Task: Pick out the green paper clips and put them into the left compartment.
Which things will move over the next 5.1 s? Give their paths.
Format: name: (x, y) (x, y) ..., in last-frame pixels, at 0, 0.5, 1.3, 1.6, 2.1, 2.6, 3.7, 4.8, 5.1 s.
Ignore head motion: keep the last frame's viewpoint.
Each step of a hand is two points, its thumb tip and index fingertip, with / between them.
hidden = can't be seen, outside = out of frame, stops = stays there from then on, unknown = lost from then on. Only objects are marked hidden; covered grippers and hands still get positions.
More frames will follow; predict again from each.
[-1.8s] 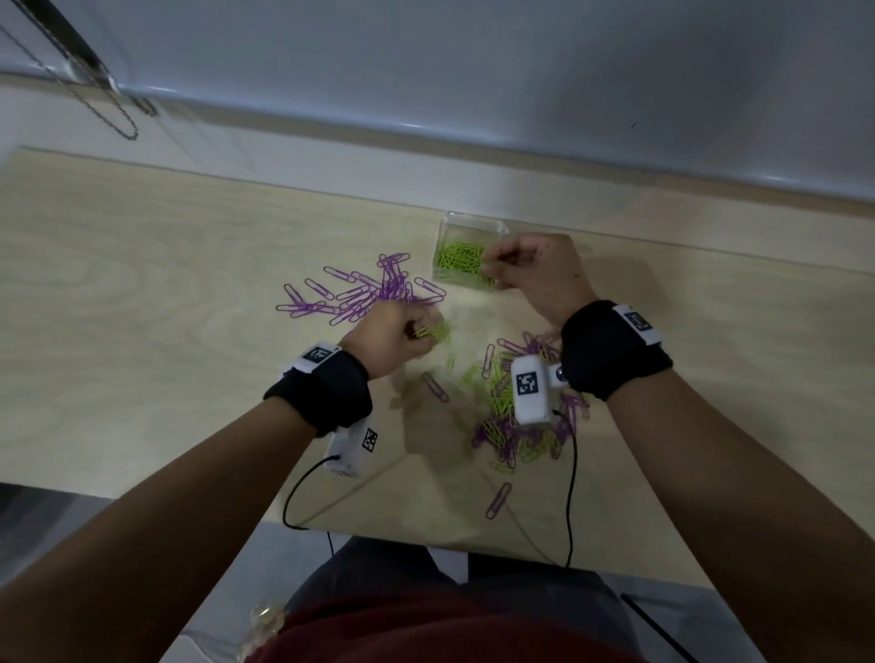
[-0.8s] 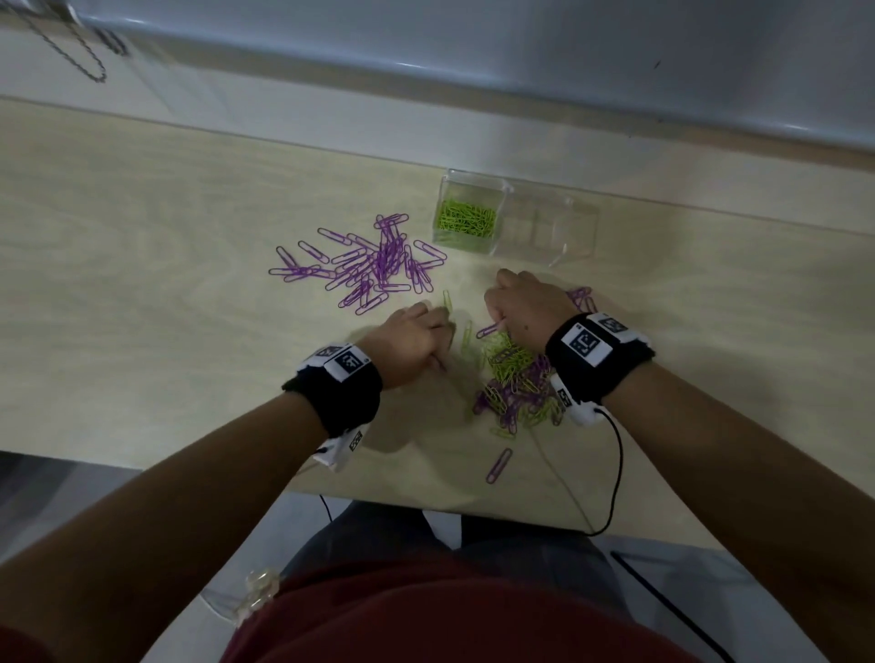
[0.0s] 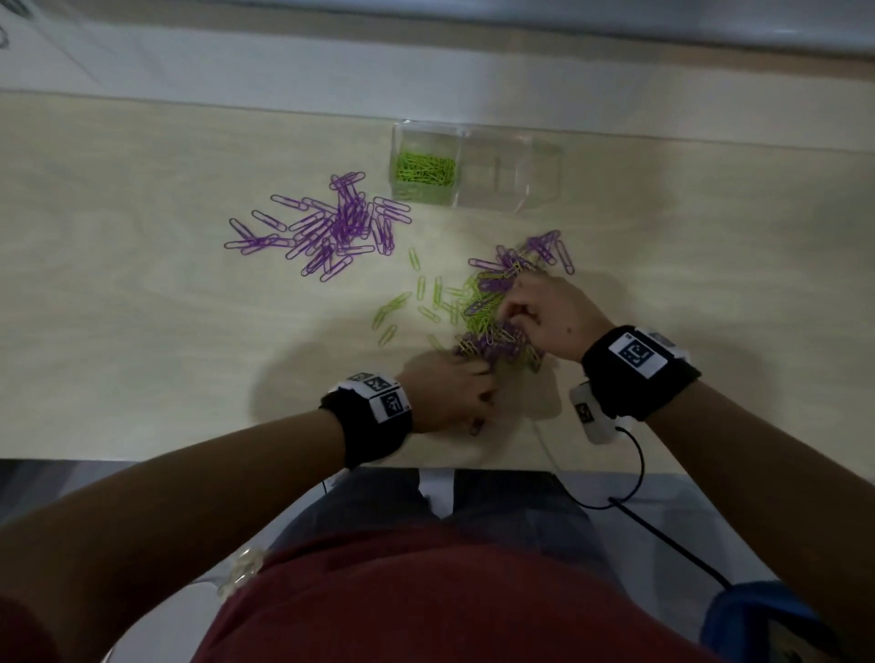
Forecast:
purple paper clip: hidden hidden (487, 251) (457, 223) (389, 206) hidden hidden hidden hidden
purple paper clip: hidden (567, 255) (574, 237) (586, 209) (593, 209) hidden hidden hidden hidden
left hand: (455, 416)/(467, 420) (452, 299)/(435, 304) (493, 263)/(486, 256) (442, 229)/(450, 226) (380, 212)/(382, 204) (419, 243)/(410, 246) (399, 248)/(382, 238) (418, 233)/(422, 224) (510, 254)/(511, 253)
right hand: (521, 317)/(505, 321) (581, 270)/(562, 252) (574, 242)/(578, 237) (588, 240)/(589, 221) (490, 262)/(478, 255) (580, 221)/(574, 222) (576, 228)/(579, 232) (583, 244)/(587, 245) (585, 247)/(583, 249)

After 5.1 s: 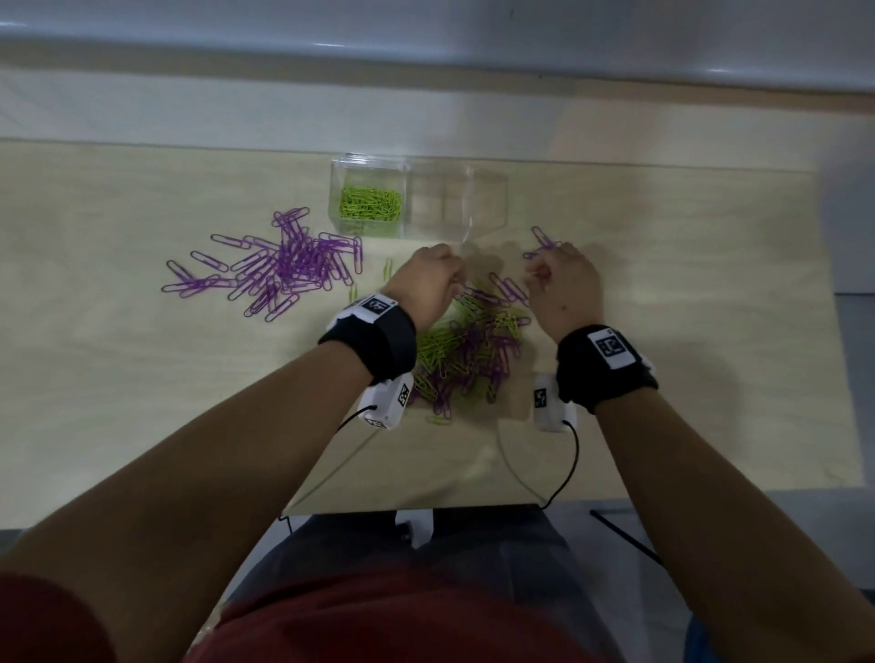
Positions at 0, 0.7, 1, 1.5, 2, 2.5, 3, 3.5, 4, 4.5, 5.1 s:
bunch of green paper clips: hidden hidden hidden hidden hidden hidden (415, 310) (397, 322) (400, 321) (402, 235) hidden
left hand: (458, 286)/(459, 284) (456, 297)/(460, 283) (460, 293)/(461, 291) (468, 287)/(467, 274) (476, 255)/(483, 231) (490, 293)/(498, 280) (361, 302)/(390, 284) (342, 390)/(323, 314) (392, 354)/(392, 308) (396, 321)/(389, 312) (369, 173)/(368, 174)
right hand: (532, 276)/(530, 277) (485, 291)/(491, 287) (485, 294)/(487, 291) (538, 273)/(541, 276) (560, 257)/(554, 251) (542, 226)/(538, 237) (460, 270)/(448, 265) (396, 347)/(397, 276) (407, 326)/(401, 319) (394, 216)/(400, 205) (444, 230)/(424, 232)

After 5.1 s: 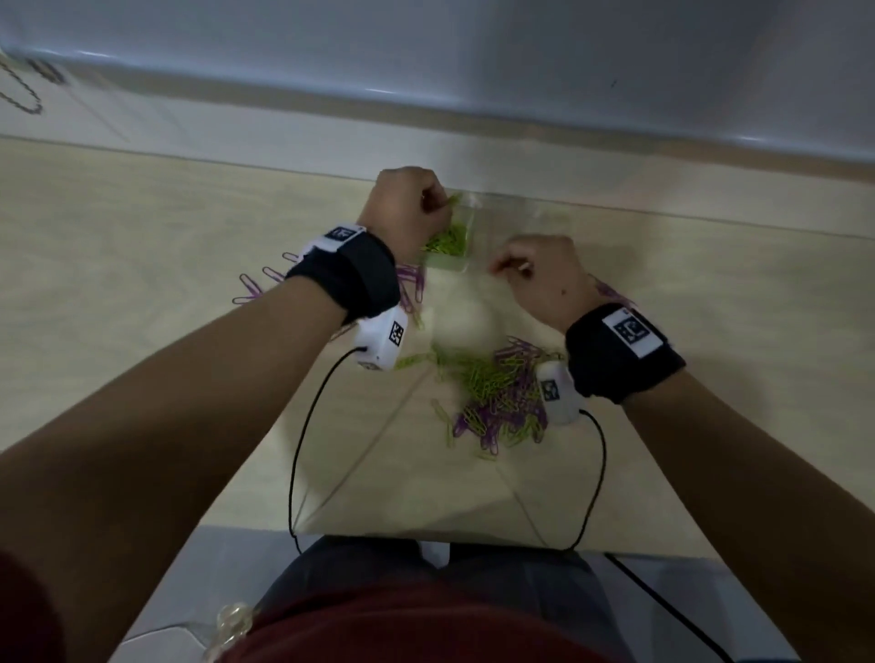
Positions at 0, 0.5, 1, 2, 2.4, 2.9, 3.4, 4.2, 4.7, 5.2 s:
bunch of green paper clips: hidden (466, 370) (479, 351) hidden hidden hidden hidden hidden hidden hidden
bunch of green paper clips: hidden hidden hidden hidden hidden (461, 377) (457, 368) (452, 228) hidden hidden
left hand: (445, 210)/(443, 211) (446, 387)/(434, 342) (450, 373)/(452, 367) (436, 224)/(437, 216) (389, 361)/(395, 341) (448, 425)/(444, 374) (435, 369)/(435, 369) (437, 219)/(440, 216) (467, 390)/(447, 389) (441, 347)/(431, 351)
right hand: (511, 271)/(491, 271) (496, 375)/(471, 362) (487, 364)/(485, 355) (483, 253)/(468, 252) (457, 352)/(420, 337) (471, 398)/(454, 362) (479, 367)/(473, 367) (477, 236)/(465, 231) (500, 396)/(488, 388) (505, 396)/(507, 393)

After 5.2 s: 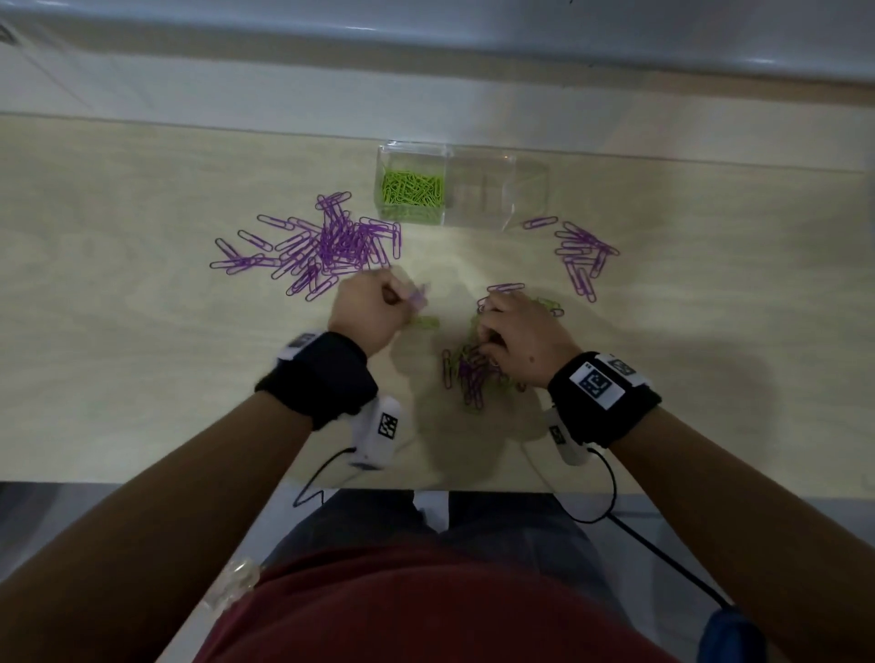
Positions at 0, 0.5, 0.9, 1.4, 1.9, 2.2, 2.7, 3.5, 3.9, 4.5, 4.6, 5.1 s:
purple paper clip: hidden hidden hidden (473, 308) (471, 310) (552, 267) hidden hidden hidden hidden hidden hidden
purple paper clip: hidden hidden hidden hidden hidden hidden (446, 302) (453, 324) (450, 329) (579, 281) hidden hidden
left hand: (422, 300)/(411, 304) (433, 384)/(437, 367) (421, 320)/(419, 320) (417, 319)/(444, 300) (460, 310)/(455, 308) (442, 323)/(445, 306) (442, 316)/(447, 289) (452, 303)/(450, 306) (452, 304)/(450, 312) (412, 340)/(406, 328) (430, 346)/(428, 331) (462, 357)/(466, 350)
right hand: (489, 348)/(491, 345) (472, 358)/(476, 342) (491, 334)/(496, 337) (494, 302)/(499, 311) (489, 305)/(490, 309) (570, 273)/(568, 278) (455, 290)/(460, 294) (467, 308)/(469, 309) (466, 314)/(469, 314) (572, 288)/(570, 282) (545, 318)/(543, 311) (480, 382)/(499, 378)

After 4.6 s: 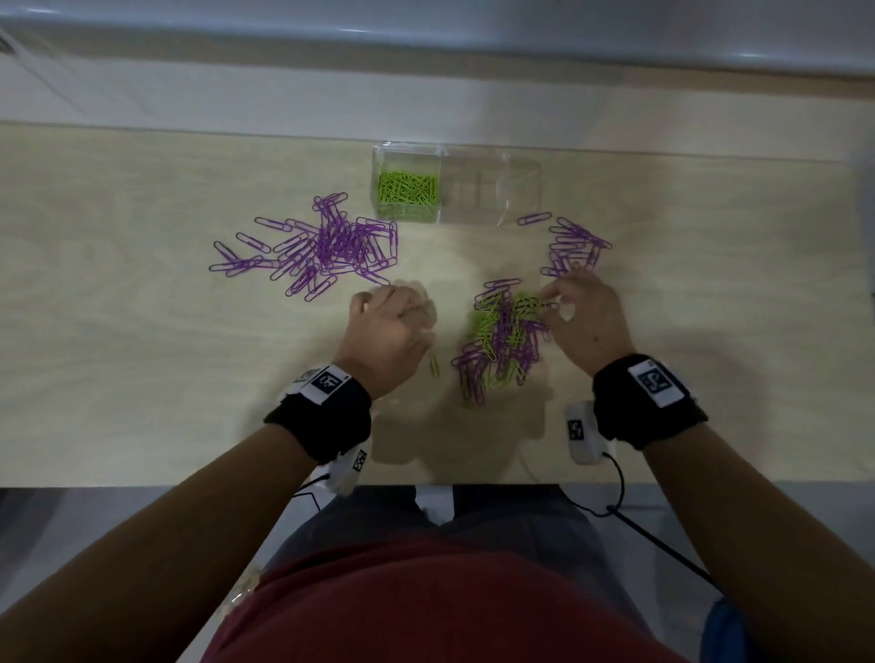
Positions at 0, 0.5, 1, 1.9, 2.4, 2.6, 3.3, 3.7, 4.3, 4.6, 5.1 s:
left hand: (430, 341)/(427, 327) (462, 352)/(465, 345) (405, 285)/(397, 275) (440, 320)/(441, 303) (456, 334)/(450, 335) (487, 344)/(474, 340) (452, 344)/(468, 316) (400, 283)/(403, 272) (475, 338)/(472, 335) (408, 270)/(405, 264) (468, 329)/(477, 309)
right hand: (542, 311)/(540, 305) (480, 376)/(498, 372) (488, 382)/(501, 373) (578, 292)/(577, 283) (530, 351)/(547, 362) (518, 360)/(537, 367) (563, 331)/(573, 323) (573, 313)/(575, 307) (537, 343)/(539, 347) (589, 304)/(593, 308) (495, 381)/(511, 360)

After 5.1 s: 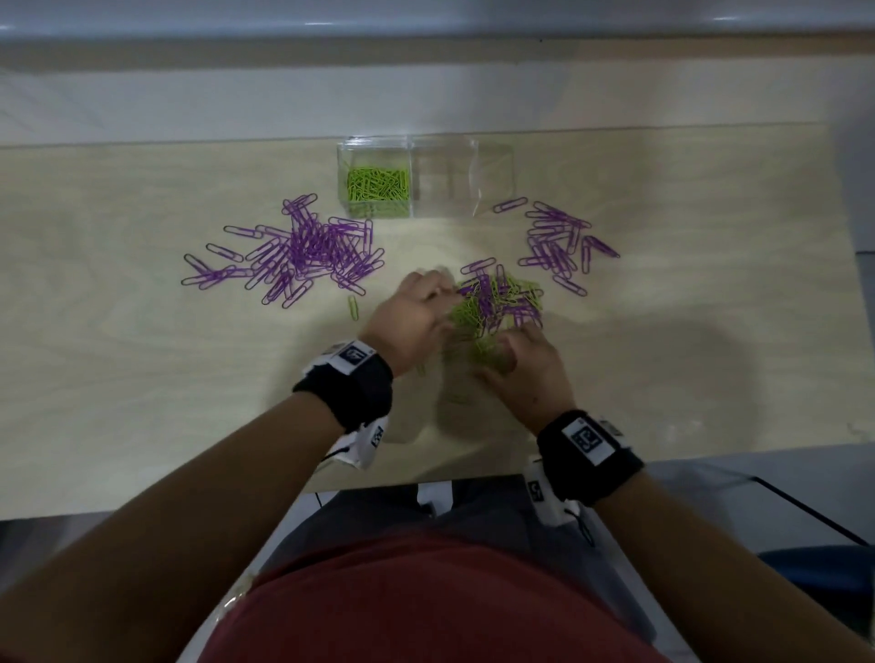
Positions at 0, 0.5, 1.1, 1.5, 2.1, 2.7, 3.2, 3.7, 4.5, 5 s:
bunch of green paper clips: (488, 351) (439, 351) (420, 342) (437, 313) (385, 168) hidden hidden hidden hidden hidden
left hand: (448, 324)/(456, 303) (397, 332)/(400, 303) (405, 371)/(410, 344) (406, 333)/(402, 316) (374, 250)/(378, 241) (365, 294)/(366, 282) (374, 242)/(374, 243) (374, 241)/(370, 242) (427, 313)/(433, 305) (474, 311)/(473, 294)
right hand: (479, 374)/(495, 351) (447, 383)/(444, 345) (439, 364)/(435, 355) (443, 316)/(439, 313) (398, 177)/(385, 167) (424, 350)/(423, 345) (412, 357)/(398, 330) (457, 393)/(451, 366) (488, 319)/(488, 316) (544, 287)/(543, 291)

